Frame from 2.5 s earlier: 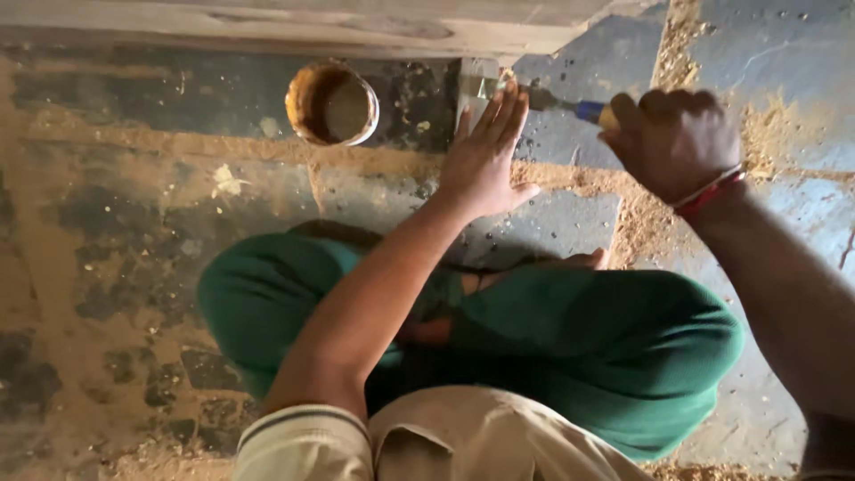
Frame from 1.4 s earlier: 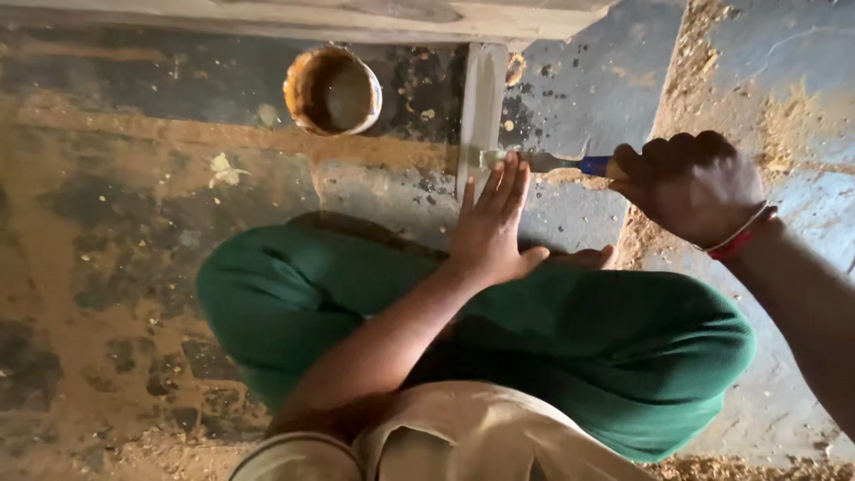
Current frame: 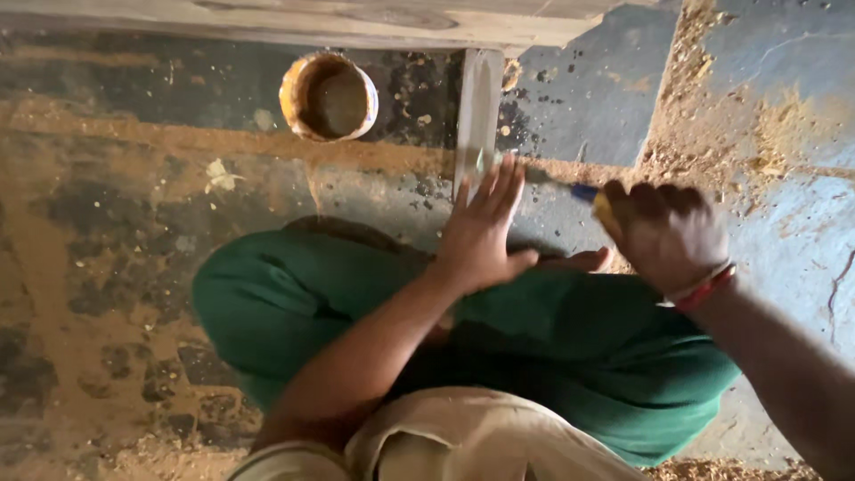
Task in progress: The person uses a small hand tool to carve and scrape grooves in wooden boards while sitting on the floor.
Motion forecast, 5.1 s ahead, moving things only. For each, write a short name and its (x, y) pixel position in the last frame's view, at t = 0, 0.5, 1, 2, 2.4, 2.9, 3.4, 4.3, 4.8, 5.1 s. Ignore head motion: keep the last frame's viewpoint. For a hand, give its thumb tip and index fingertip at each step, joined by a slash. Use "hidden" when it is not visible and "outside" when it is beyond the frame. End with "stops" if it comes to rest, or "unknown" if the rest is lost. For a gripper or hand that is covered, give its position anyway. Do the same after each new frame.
chisel with wooden handle and blue collar: (583, 192) (589, 172) (608, 263) (614, 333) (611, 325) (609, 324) (621, 335) (597, 359) (710, 319) (769, 223)
left hand: (533, 244)/(515, 153) (532, 237)/(517, 142) (484, 252)/(461, 193) (492, 329)/(477, 311) (470, 299)/(468, 296) (477, 300)/(467, 299) (480, 352)/(489, 311) (493, 332)/(475, 335) (418, 206)/(416, 208) (331, 127)/(332, 112)
right hand: (596, 192)/(622, 191) (612, 181)/(635, 181) (620, 289)/(646, 270) (601, 318)/(642, 302) (601, 321)/(643, 301) (600, 324)/(639, 301) (610, 332)/(637, 304) (616, 337)/(579, 313) (690, 348)/(682, 313) (705, 213)/(725, 200)

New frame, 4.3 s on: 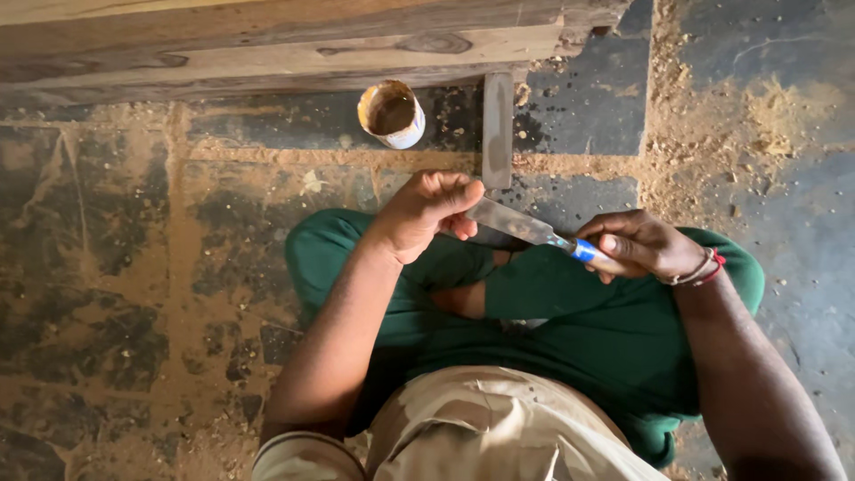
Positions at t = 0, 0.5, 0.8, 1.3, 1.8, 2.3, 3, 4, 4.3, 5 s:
chisel with wooden handle and blue collar: (577, 249) (658, 188) (716, 136) (630, 142) (606, 158) (587, 166) (564, 160) (569, 126) (571, 115) (572, 152)
left hand: (471, 186)/(464, 206) (434, 149)/(434, 157) (383, 125)/(385, 116) (410, 145)/(407, 147) (473, 129)/(472, 135) (498, 159)/(507, 125) (538, 206)/(514, 155) (539, 177)/(514, 119) (535, 169)/(514, 111) (534, 194)/(513, 129)
right hand: (602, 246)/(576, 246) (647, 215)/(640, 195) (664, 141)/(680, 130) (611, 155)/(628, 150) (599, 173)/(612, 159) (586, 173)/(589, 157) (557, 165)/(523, 149) (548, 130)/(525, 119) (552, 123)/(528, 110) (551, 153)/(524, 134)

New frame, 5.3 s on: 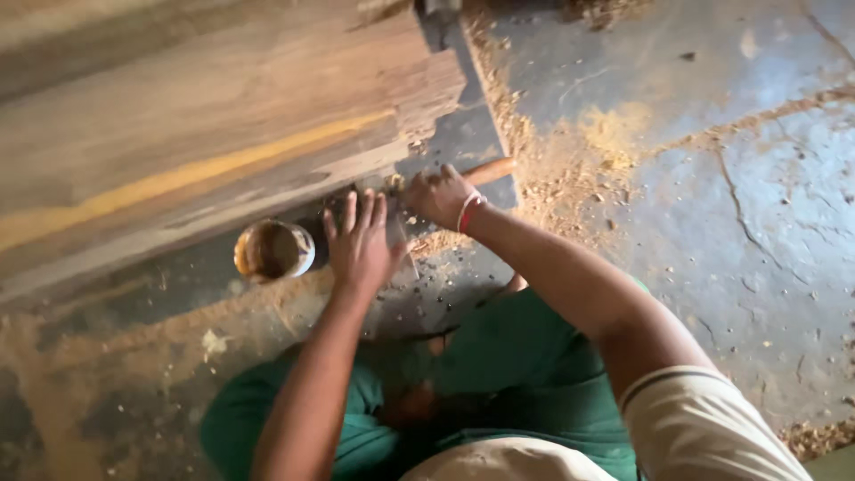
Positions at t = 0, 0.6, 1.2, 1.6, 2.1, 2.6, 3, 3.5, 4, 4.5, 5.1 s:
chisel with wooden handle and blue collar: (438, 188) (473, 234) (453, 241) (454, 239) (474, 251) (479, 247) (476, 260) (463, 252) (439, 250) (431, 236) (441, 233)
left hand: (407, 243)/(380, 192) (396, 258)/(385, 254) (374, 251)/(380, 254) (385, 269)/(384, 261) (403, 268)/(403, 265) (433, 260)/(431, 247) (445, 291)/(445, 267) (387, 268)/(393, 252) (393, 254)/(385, 250) (355, 223)/(340, 226) (375, 222)/(362, 220)
right hand: (417, 205)/(410, 197) (445, 253)/(425, 239) (432, 264)/(411, 241) (432, 258)/(407, 235) (445, 275)/(424, 261) (448, 273)/(435, 250) (448, 279)/(436, 258) (433, 290)/(419, 257) (418, 280)/(409, 257) (436, 260)/(428, 235) (452, 253)/(443, 229)

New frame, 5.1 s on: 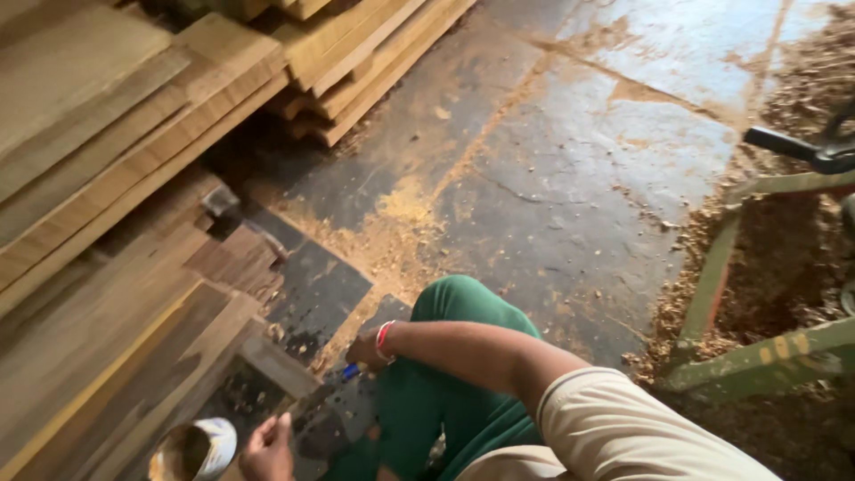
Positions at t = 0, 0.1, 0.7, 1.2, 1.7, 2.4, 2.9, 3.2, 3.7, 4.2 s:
chisel with wooden handle and blue collar: (350, 370) (347, 369) (345, 369) (350, 365) (334, 373) (355, 365) (354, 351) (359, 357) (354, 369) (346, 382)
left hand: (287, 405)/(278, 414) (283, 400)/(274, 409) (278, 403)/(269, 409) (284, 400)/(274, 403) (288, 396)/(281, 400) (283, 404)/(282, 409) (285, 388)/(281, 393) (290, 390)/(285, 395) (289, 393)/(281, 401) (283, 401)/(273, 408)
right hand: (372, 377)/(352, 366) (369, 382)/(350, 370) (337, 340)/(351, 339) (409, 333)/(427, 317) (467, 278)/(375, 375) (448, 275)/(438, 230) (353, 307)/(345, 287) (405, 286)/(402, 277) (469, 301)/(473, 283) (360, 389)/(348, 380)

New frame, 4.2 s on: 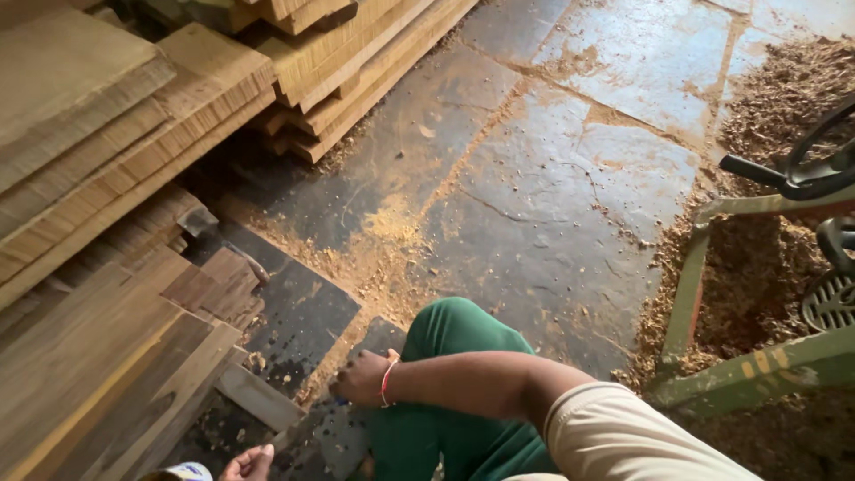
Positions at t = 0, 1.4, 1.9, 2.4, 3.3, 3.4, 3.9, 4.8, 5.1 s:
chisel with wooden handle and blue collar: (339, 398) (323, 396) (305, 397) (313, 392) (331, 402) (328, 400) (335, 416) (338, 348) (336, 360)
left hand: (275, 420)/(264, 428) (263, 422)/(259, 433) (255, 439)/(250, 448) (265, 451)/(259, 458) (372, 446)/(313, 433) (368, 444)/(308, 435) (376, 461)/(308, 458) unknown
right hand: (355, 404)/(342, 396) (338, 395)/(322, 390) (321, 388)/(306, 386) (323, 383)/(315, 378) (333, 406)/(323, 402) (330, 407)/(323, 402) (330, 421)/(331, 412) (341, 361)/(339, 346) (339, 374)/(337, 357)

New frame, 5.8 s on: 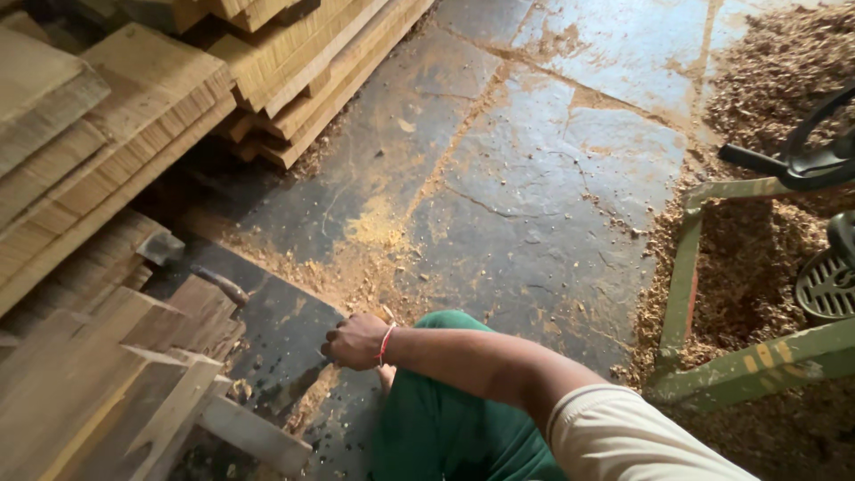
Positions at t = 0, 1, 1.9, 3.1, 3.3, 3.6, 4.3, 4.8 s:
chisel with wooden handle and blue collar: (331, 358) (311, 378) (352, 353) (293, 355) (298, 352) (302, 353) (304, 358) (310, 364)
left hand: (307, 445)/(258, 429) (338, 434)/(271, 423) (364, 416)/(315, 397) (322, 410)/(268, 375) (327, 406)/(271, 374) (332, 402)/(272, 374) (335, 420)/(275, 394) (345, 432)/(286, 409)
right hand: (338, 367)/(333, 356) (327, 379)/(322, 375) (369, 340)/(364, 317) (320, 291)/(318, 296) (307, 304)/(312, 301) (305, 314)/(308, 307) (334, 299)/(326, 302) (333, 306)/(330, 307)

